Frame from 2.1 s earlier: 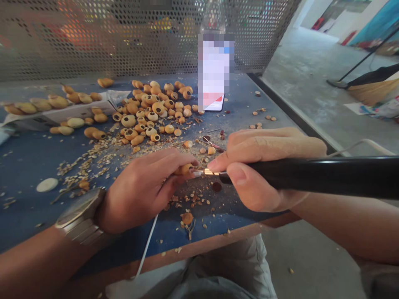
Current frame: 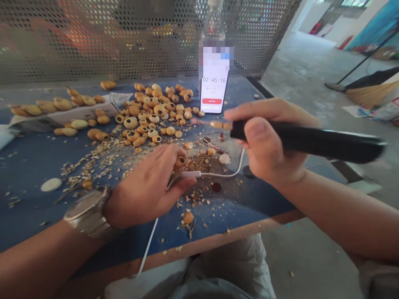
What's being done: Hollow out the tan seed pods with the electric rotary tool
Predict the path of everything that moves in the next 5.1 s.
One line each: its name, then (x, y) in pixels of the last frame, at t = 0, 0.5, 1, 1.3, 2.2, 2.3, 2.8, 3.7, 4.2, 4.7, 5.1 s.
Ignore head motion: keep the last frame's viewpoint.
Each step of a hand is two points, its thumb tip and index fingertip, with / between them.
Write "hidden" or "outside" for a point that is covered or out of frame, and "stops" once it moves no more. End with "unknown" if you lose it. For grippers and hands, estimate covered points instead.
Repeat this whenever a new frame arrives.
black electric rotary tool: (299, 140) (216, 153) (213, 153) (213, 151) (234, 153) (232, 152) (236, 158) (216, 172) (216, 176) (225, 167) (230, 159)
tan seed pod: (180, 161) (187, 167) (185, 166) (184, 163) (187, 162) (187, 163) (185, 166) (183, 150) (185, 153) (186, 157) (187, 160)
left hand: (189, 174)/(185, 167) (188, 174)/(189, 172) (189, 171)/(195, 170) (190, 171)/(191, 157) (193, 172)/(183, 162) (193, 174)/(183, 163) (196, 178)/(184, 168) (190, 155)/(190, 159) (193, 158)/(193, 168) (193, 163)/(195, 163) (189, 164)/(189, 167)
right hand: (237, 124)/(223, 123) (206, 157)/(196, 147) (206, 160)/(195, 146) (206, 160)/(196, 146) (199, 166)/(204, 131) (199, 167)/(201, 133) (195, 163)/(199, 140) (186, 184)/(189, 141) (187, 179)/(187, 148) (193, 168)/(193, 143) (196, 163)/(196, 137)

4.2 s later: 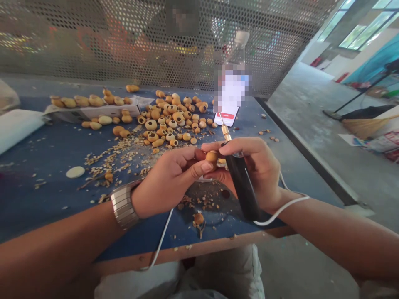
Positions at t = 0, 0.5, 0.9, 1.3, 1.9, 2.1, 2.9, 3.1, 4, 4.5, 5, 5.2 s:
black electric rotary tool: (240, 179) (247, 173) (251, 168) (229, 153) (294, 128) (297, 130) (302, 154) (305, 172) (284, 180) (280, 177) (276, 176) (274, 177)
tan seed pod: (212, 158) (210, 162) (208, 164) (205, 171) (200, 169) (199, 171) (202, 165) (202, 162) (207, 166) stops
left hand: (219, 163)/(215, 171) (215, 167)/(213, 168) (210, 168)/(207, 171) (206, 177)/(207, 179) (204, 177)/(203, 174) (203, 175)/(203, 173) (202, 167)/(212, 163) (203, 166)/(208, 155) (207, 170)/(213, 164) stops
right hand: (209, 180)/(222, 154) (217, 171)/(222, 151) (219, 167)/(223, 146) (222, 150)/(217, 141) (291, 115)/(247, 125) (300, 113)/(250, 129) (262, 152)/(249, 153) (252, 168)/(247, 164) (236, 175)/(235, 174) (234, 172)/(234, 174) (232, 171)/(231, 173) (232, 172)/(230, 174)

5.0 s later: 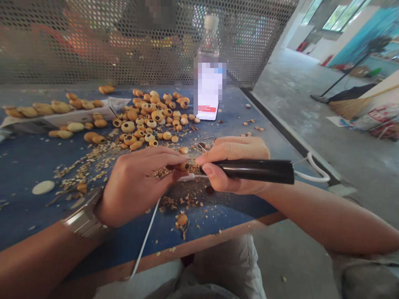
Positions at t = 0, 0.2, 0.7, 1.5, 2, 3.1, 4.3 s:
black electric rotary tool: (246, 169) (243, 171) (242, 170) (240, 164) (237, 173) (254, 175) (254, 170)
left hand: (182, 168)/(189, 162) (182, 168)/(189, 163) (181, 166)/(189, 163) (181, 168)/(188, 166) (181, 166)/(186, 166) (182, 165)/(182, 165) (182, 165)/(181, 165)

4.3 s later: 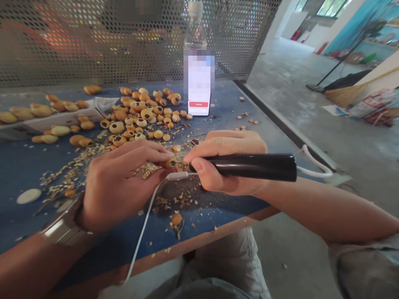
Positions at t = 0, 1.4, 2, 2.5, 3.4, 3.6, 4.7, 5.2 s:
black electric rotary tool: (242, 166) (219, 152) (228, 147) (222, 147) (223, 139) (218, 143) (211, 144) (213, 143)
left hand: (171, 164)/(170, 165) (164, 167)/(173, 163) (163, 165)/(173, 162) (162, 168)/(174, 164) (166, 169)/(174, 165) (163, 169)/(174, 165) (160, 169)/(163, 175) (177, 179)/(178, 183)
right hand: (190, 162)/(188, 170) (182, 154)/(180, 161) (191, 147)/(187, 156) (187, 149)/(184, 160) (190, 139)/(187, 152) (185, 146)/(183, 158) (179, 148)/(178, 157) (181, 147)/(179, 156)

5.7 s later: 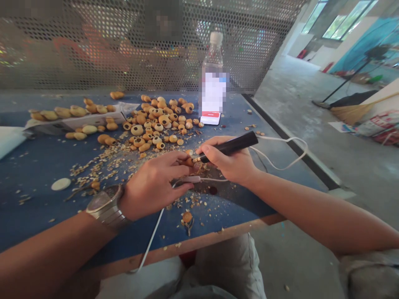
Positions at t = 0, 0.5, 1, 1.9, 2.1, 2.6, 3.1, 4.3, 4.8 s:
black electric rotary tool: (228, 148) (228, 148) (236, 144) (225, 152) (232, 154) (226, 158) (241, 143) (236, 146) (236, 146)
tan seed pod: (188, 163) (190, 163) (188, 162) (182, 158) (176, 162) (175, 165) (174, 170) (168, 161) (169, 164)
left hand: (192, 181)/(197, 177) (193, 177)/(200, 177) (189, 174)/(194, 179) (177, 169)/(182, 175) (178, 169)/(184, 164) (185, 164)/(187, 170) (186, 170)/(185, 179) (182, 159)/(185, 158) (179, 162)/(185, 149)
right hand: (201, 149)/(199, 157) (202, 148)/(200, 158) (209, 142)/(205, 152) (195, 158)/(194, 156) (198, 156)/(200, 158) (197, 157)/(196, 160) (232, 126)/(211, 148) (215, 137)/(204, 151) (216, 136)/(204, 148)

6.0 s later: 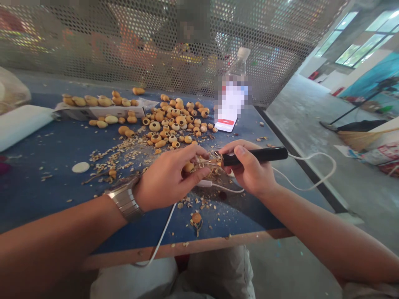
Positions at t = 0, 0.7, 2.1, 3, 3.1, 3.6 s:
black electric rotary tool: (252, 156) (246, 161) (226, 174) stops
left hand: (206, 170)/(207, 160) (207, 174)/(210, 160) (198, 156)/(196, 158) (218, 185)/(205, 181) stops
right hand: (233, 147)/(221, 155) (224, 155)/(214, 160) (209, 189)/(215, 187) (211, 182)/(212, 180) stops

